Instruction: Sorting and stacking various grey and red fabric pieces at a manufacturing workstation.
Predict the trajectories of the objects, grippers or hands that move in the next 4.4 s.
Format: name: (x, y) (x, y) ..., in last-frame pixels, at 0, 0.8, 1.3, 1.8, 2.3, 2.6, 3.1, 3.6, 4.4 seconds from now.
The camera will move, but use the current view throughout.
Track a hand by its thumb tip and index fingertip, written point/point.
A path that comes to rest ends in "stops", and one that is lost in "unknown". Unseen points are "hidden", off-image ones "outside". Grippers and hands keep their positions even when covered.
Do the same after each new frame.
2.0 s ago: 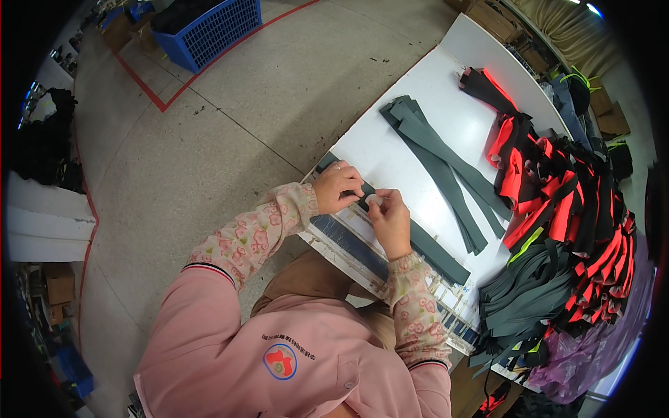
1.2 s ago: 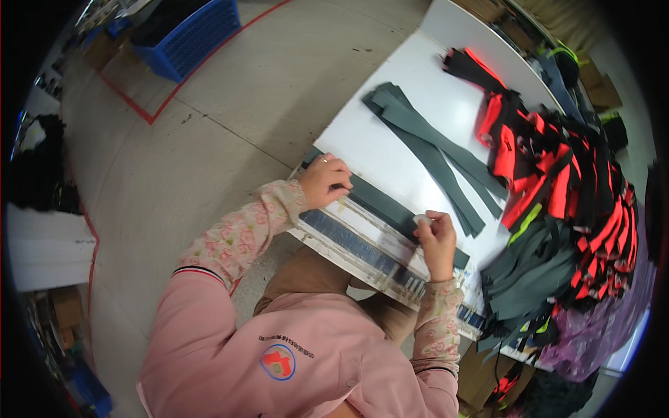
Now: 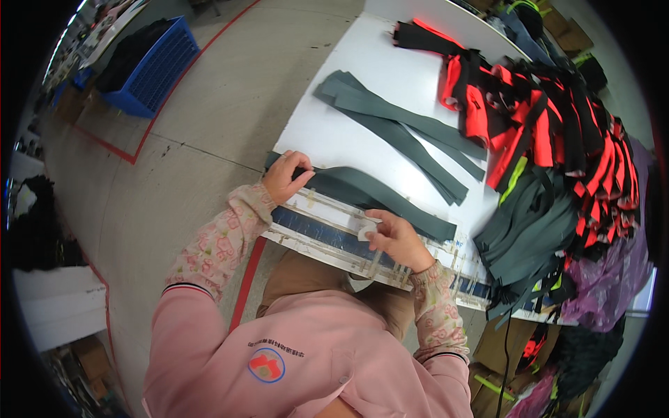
white tailor's chalk: (367, 233) (325, 185) (414, 217) (408, 213) (331, 185) (326, 185) (414, 218) (418, 213) (327, 185)
bunch of grey fabric strips: (361, 189) (374, 202) (359, 196) (358, 195) (382, 204) (376, 202) (358, 196) (356, 195) (376, 201)
right hand: (376, 227)/(374, 211) (325, 187)/(330, 179) (414, 220)/(418, 214) (409, 214)/(412, 207) (331, 187)/(335, 178) (326, 187)/(330, 179) (416, 218)/(418, 213) (419, 213)/(422, 207) (327, 185)/(331, 179)

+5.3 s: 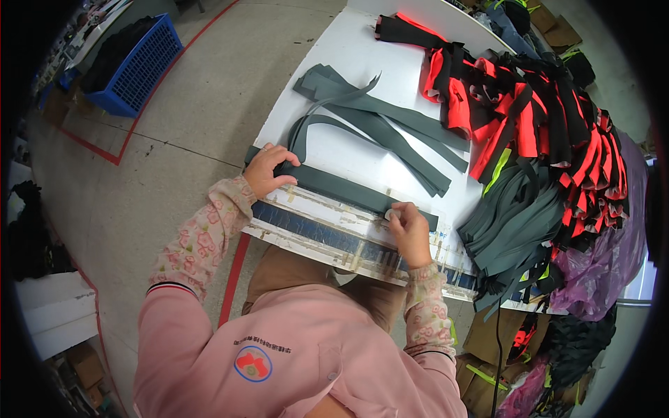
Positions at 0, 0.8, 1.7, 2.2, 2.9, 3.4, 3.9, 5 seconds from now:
white tailor's chalk: (392, 215) (307, 180) (393, 213) (362, 230) (306, 179) (394, 209) (390, 213) (306, 180)
bunch of grey fabric strips: (340, 189) (356, 194) (339, 189) (338, 181) (355, 195) (339, 189) (340, 189) (354, 195)
right hand: (395, 213)/(398, 206) (307, 182)/(311, 174) (394, 216)/(398, 209) (360, 226)/(357, 210) (305, 181)/(309, 175) (397, 210)/(399, 205) (394, 214)/(397, 209) (309, 181)/(311, 173)

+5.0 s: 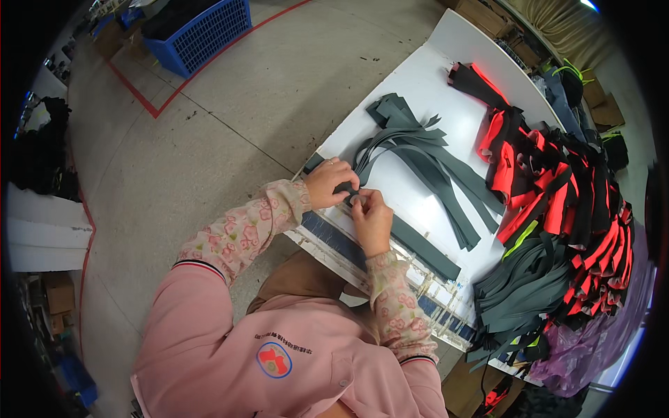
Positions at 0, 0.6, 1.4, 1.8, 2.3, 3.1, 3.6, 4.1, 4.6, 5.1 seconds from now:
white tailor's chalk: (356, 201) (425, 255) (397, 256) (359, 202) (367, 208) (428, 253) (418, 211) (356, 200) (426, 247) (421, 256)
bunch of grey fabric strips: (397, 229) (383, 218) (388, 210) (401, 231) (408, 237) (384, 219) (381, 218) (397, 229) (382, 219) (384, 220)
right hand: (359, 202)/(363, 196) (427, 256)/(430, 253) (398, 251)/(402, 230) (359, 203)/(363, 197) (370, 209)/(373, 203) (428, 255)/(430, 250) (420, 212)/(439, 192) (358, 200)/(361, 196) (430, 246)/(431, 242) (424, 256)/(428, 252)

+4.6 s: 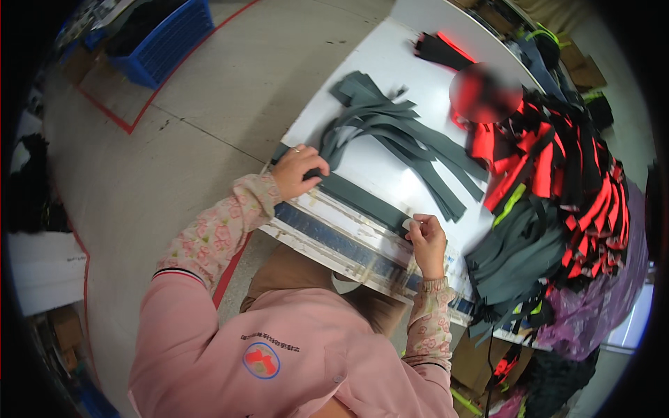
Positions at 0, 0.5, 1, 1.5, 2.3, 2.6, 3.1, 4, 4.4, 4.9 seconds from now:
white tailor's chalk: (410, 224) (406, 233) (376, 243) (334, 187) (412, 228) (408, 232) (406, 226) (329, 187) (403, 218) (407, 230)
bunch of grey fabric strips: (360, 201) (363, 201) (362, 190) (381, 212) (360, 200) (363, 201) (360, 197) (376, 209) (358, 200) (360, 200)
right hand: (414, 222)/(415, 219) (410, 234)/(413, 229) (380, 242)/(379, 220) (335, 186)/(338, 181) (415, 228)/(417, 224) (412, 233)/(415, 229) (409, 226)/(410, 221) (330, 187)/(334, 184) (406, 216)/(407, 213) (410, 232)/(412, 227)

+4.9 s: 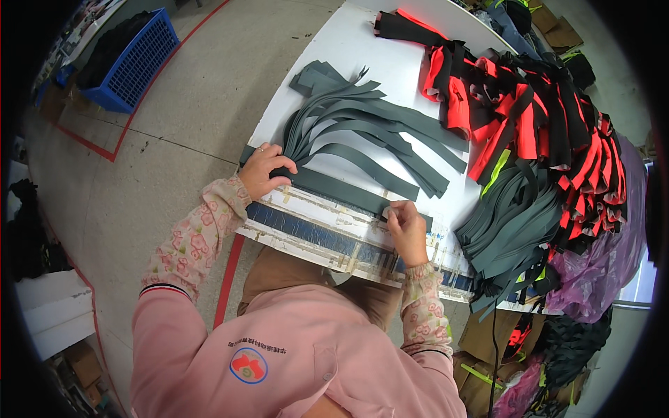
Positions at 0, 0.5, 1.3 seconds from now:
white tailor's chalk: (388, 212) (395, 208) (302, 182)
bunch of grey fabric strips: (334, 189) (335, 189) (353, 196)
right hand: (392, 214)/(394, 209) (401, 206)/(401, 202) (304, 180)/(309, 176)

